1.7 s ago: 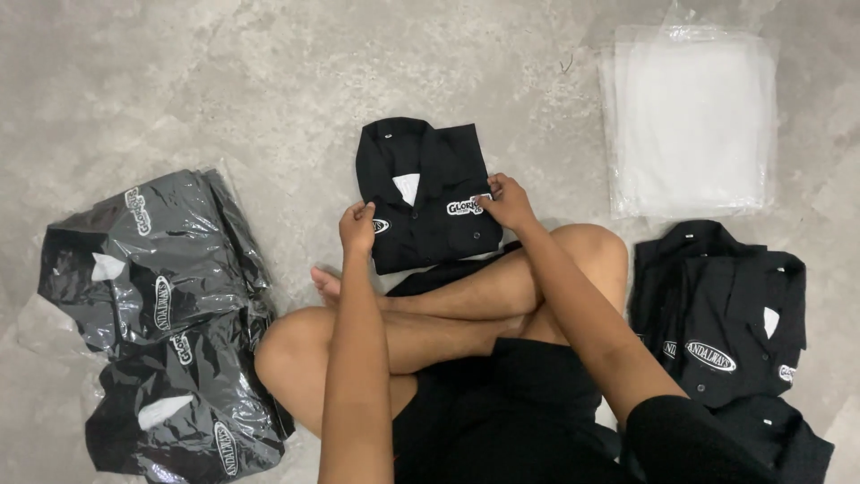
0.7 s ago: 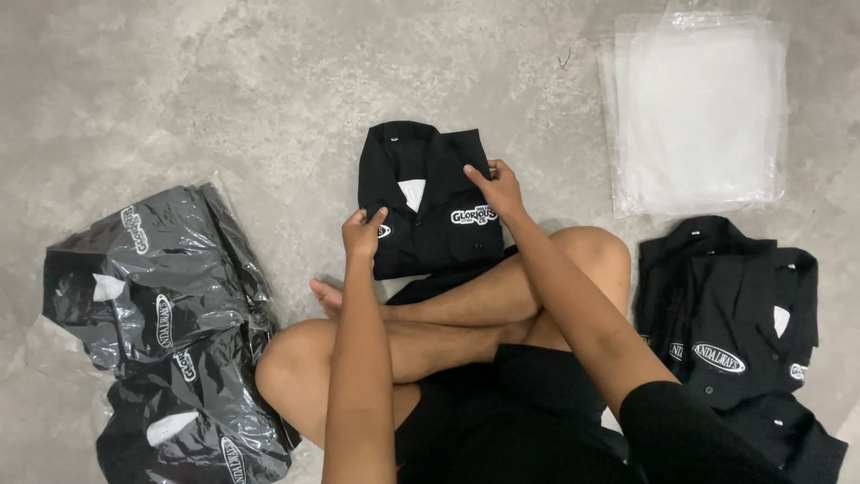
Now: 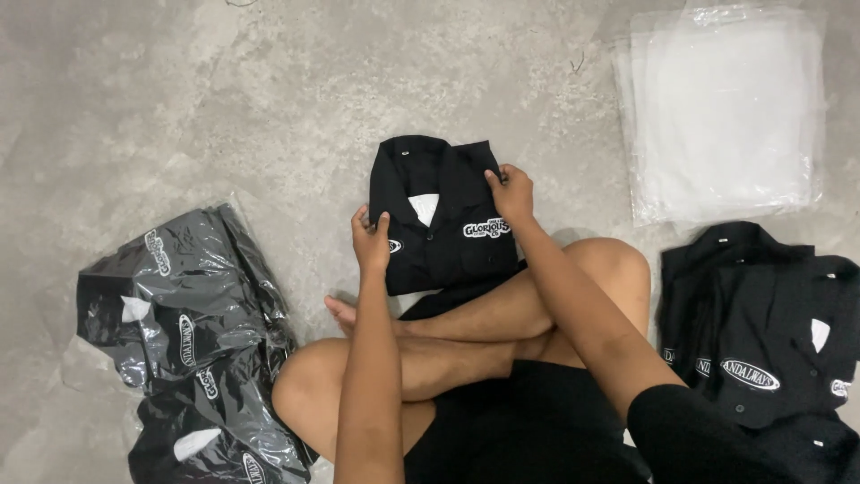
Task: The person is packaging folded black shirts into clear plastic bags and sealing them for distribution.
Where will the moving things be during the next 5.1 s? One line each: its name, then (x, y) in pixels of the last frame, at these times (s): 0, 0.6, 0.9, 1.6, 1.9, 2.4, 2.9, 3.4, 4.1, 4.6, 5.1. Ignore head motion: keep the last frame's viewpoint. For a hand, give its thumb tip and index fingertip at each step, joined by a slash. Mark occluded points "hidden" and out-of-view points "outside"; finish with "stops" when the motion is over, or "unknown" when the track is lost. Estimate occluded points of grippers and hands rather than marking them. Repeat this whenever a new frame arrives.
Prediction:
left hand: (385, 213)/(365, 208) (379, 210)/(369, 202) (389, 204)/(381, 195) (393, 173)/(381, 171) (397, 167)/(380, 164) (403, 174)/(390, 158) (409, 174)/(392, 149) (411, 173)/(397, 149) (416, 221)/(397, 199) (542, 205)/(546, 189) (677, 209)/(692, 185)
right hand: (489, 173)/(491, 179) (474, 189)/(484, 182) (483, 188)/(489, 161) (444, 176)/(477, 151) (445, 172)/(469, 152) (476, 167)/(478, 146) (466, 157)/(474, 131) (461, 158)/(472, 131) (448, 210)/(459, 175) (668, 238)/(663, 230) (621, 287)/(640, 263)

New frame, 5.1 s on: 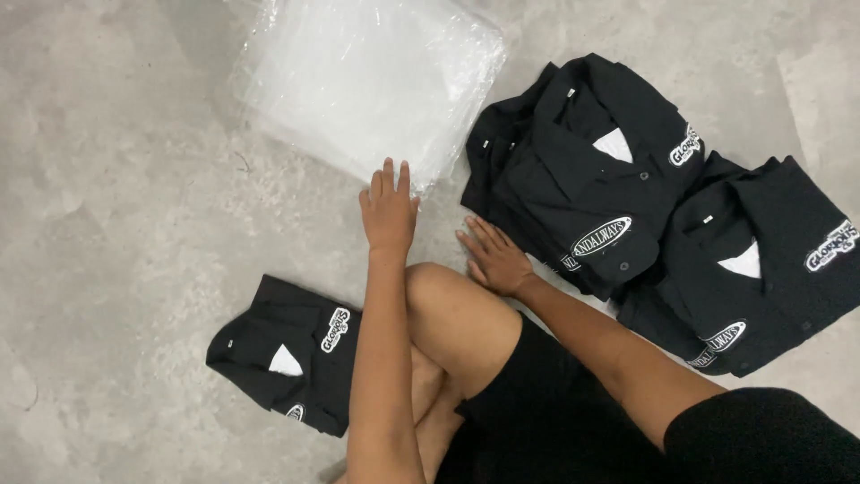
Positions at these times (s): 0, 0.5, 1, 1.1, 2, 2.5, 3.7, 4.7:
folded black collared shirt: (296, 356) (296, 356) (296, 356) (296, 356) (296, 356) (296, 356) (320, 288) (309, 323)
clear plastic bag: (372, 83) (369, 88) (347, 167) (337, 218) (275, 374) (264, 424) (253, 421) (249, 422)
left hand: (415, 199)/(404, 167) (389, 203)/(388, 199) (313, 299)/(316, 297) (304, 347)/(307, 345) outside (343, 421)/(296, 413) (315, 420)/(284, 416) (341, 416)/(344, 404)
right hand: (469, 263)/(459, 234) (468, 261)/(457, 233) (468, 261)/(457, 233) (474, 257)/(463, 230) (339, 354)/(326, 325) (325, 410)/(320, 397) (340, 341)/(332, 292) (285, 381)/(237, 373)

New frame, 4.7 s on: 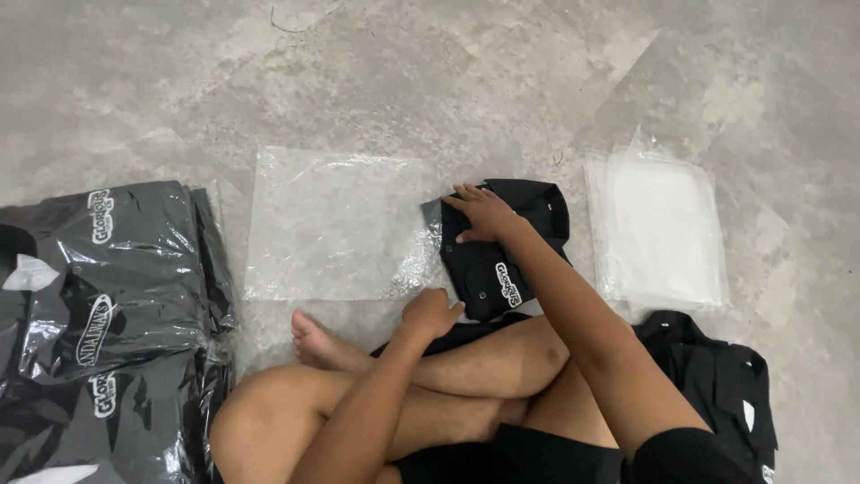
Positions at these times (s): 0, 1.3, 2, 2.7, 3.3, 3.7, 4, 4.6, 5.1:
folded black collared shirt: (497, 245) (506, 268) (518, 258) (528, 257) (520, 259) (513, 262) (509, 257) (508, 259) (499, 254)
clear plastic bag: (343, 226) (343, 226) (343, 226) (346, 236) (362, 233) (386, 238) (397, 236) (421, 216) (434, 222)
left hand: (461, 304)/(443, 304) (450, 270)/(434, 265) (447, 276)/(438, 254) (431, 288)/(420, 284) (439, 277)/(439, 276) (458, 274)/(458, 274) (474, 273)/(473, 275) (492, 284)/(491, 287) (508, 297)/(505, 298)
right hand: (458, 241)/(444, 198) (481, 273)/(476, 254) (493, 275)/(489, 233) (510, 265)/(506, 222) (506, 277)/(494, 233) (491, 283)/(475, 241) (492, 269)/(480, 229) (498, 257)/(495, 239) (486, 256)/(480, 222)

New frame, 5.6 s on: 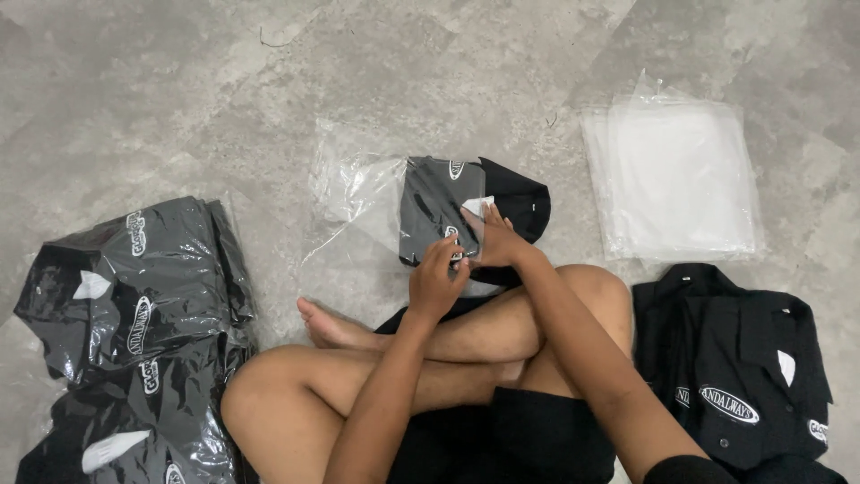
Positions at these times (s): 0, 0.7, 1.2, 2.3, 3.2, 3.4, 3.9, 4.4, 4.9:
folded black collared shirt: (469, 212) (447, 214) (437, 223) (440, 230) (442, 233) (440, 219) (433, 232) (429, 226) (422, 229)
clear plastic bag: (392, 204) (397, 159) (399, 161) (410, 170) (414, 176) (406, 166) (403, 173) (396, 164) (393, 164)
left hand: (466, 258)/(460, 255) (386, 233)/(380, 237) (379, 237)/(373, 242) (379, 234)/(382, 242) (402, 231)/(392, 242) (390, 223)/(391, 234) (398, 249)/(375, 253) (437, 241)/(438, 215) (422, 221)/(421, 219)
right hand: (461, 271)/(463, 212) (453, 247)/(479, 225) (495, 187)/(501, 175) (493, 200)/(494, 210) (485, 200)/(506, 213) (479, 189)/(481, 190) (475, 227)/(480, 215) (456, 223)/(460, 207) (444, 250)/(440, 226)

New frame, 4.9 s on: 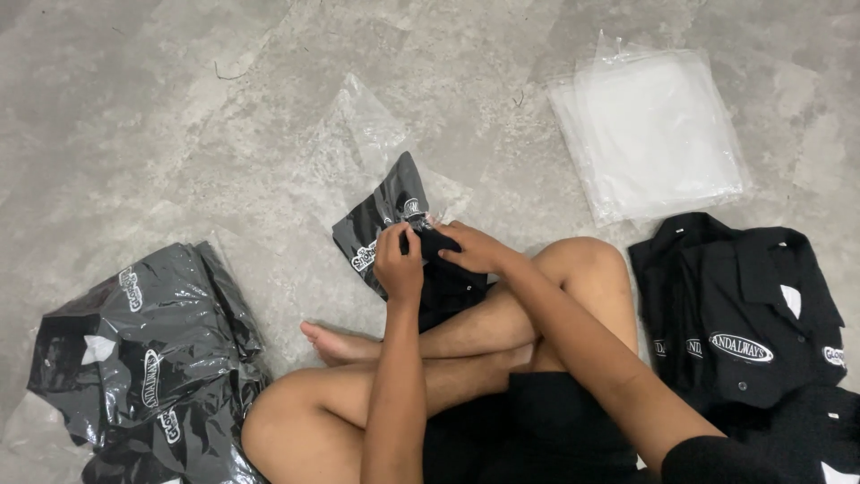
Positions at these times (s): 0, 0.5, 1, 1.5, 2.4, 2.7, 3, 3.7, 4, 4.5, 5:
folded black collared shirt: (408, 237) (407, 230) (397, 228) (393, 226) (396, 219) (395, 215) (401, 203) (378, 219) (382, 217) (395, 212) (394, 206)
left hand: (407, 228)/(406, 227) (425, 233)/(424, 231) (412, 226)/(411, 217) (433, 221)/(424, 225) (361, 254)/(364, 258) (365, 252)/(373, 256) (380, 241)/(385, 251) (425, 246)/(421, 234) (432, 246)/(431, 238) (372, 252)/(379, 259) (380, 248)/(351, 259)
right hand: (434, 253)/(426, 229) (435, 224)/(444, 201) (415, 255)/(418, 212) (442, 252)/(434, 213) (459, 217)/(442, 227) (443, 226)/(430, 233) (444, 220)/(435, 221) (404, 263)/(410, 242) (415, 248)/(415, 236) (450, 224)/(437, 224) (444, 223)/(431, 222)

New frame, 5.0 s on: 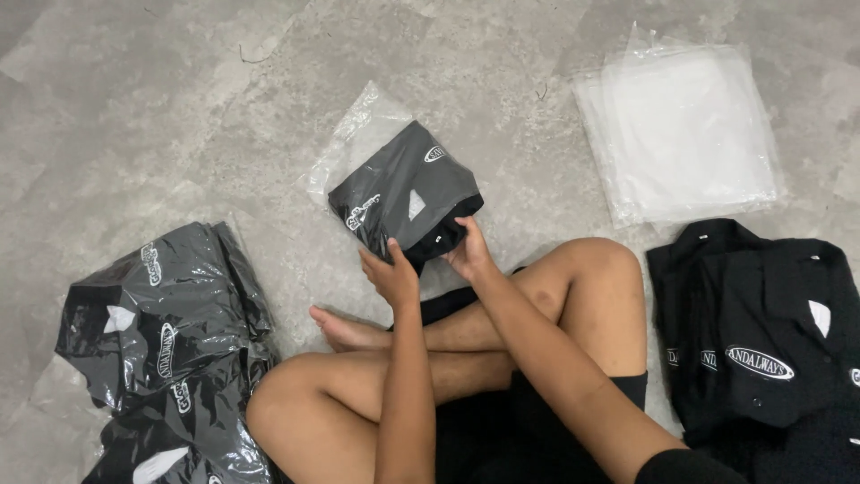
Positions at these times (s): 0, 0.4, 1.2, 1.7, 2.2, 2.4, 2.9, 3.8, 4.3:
folded black collared shirt: (406, 198) (391, 202) (381, 207) (374, 218) (408, 200) (409, 196) (409, 198) (398, 202) (402, 203)
clear plastic bag: (390, 175) (377, 180) (370, 186) (365, 198) (395, 184) (397, 183) (400, 183) (391, 189) (395, 193)
left hand: (389, 239)/(360, 248) (427, 235)/(421, 217) (423, 228)/(408, 215) (430, 231)/(426, 235) (386, 244)/(381, 253) (389, 238)/(398, 246) (398, 240)/(366, 237) (450, 217)/(447, 217) (479, 233)/(482, 243)
right hand: (456, 218)/(443, 215) (438, 243)/(441, 213) (409, 250)/(416, 219) (418, 246)/(426, 218) (462, 215)/(444, 219) (462, 216)/(451, 219) (454, 224)/(447, 224) (442, 234)/(469, 219) (451, 218)/(481, 213)

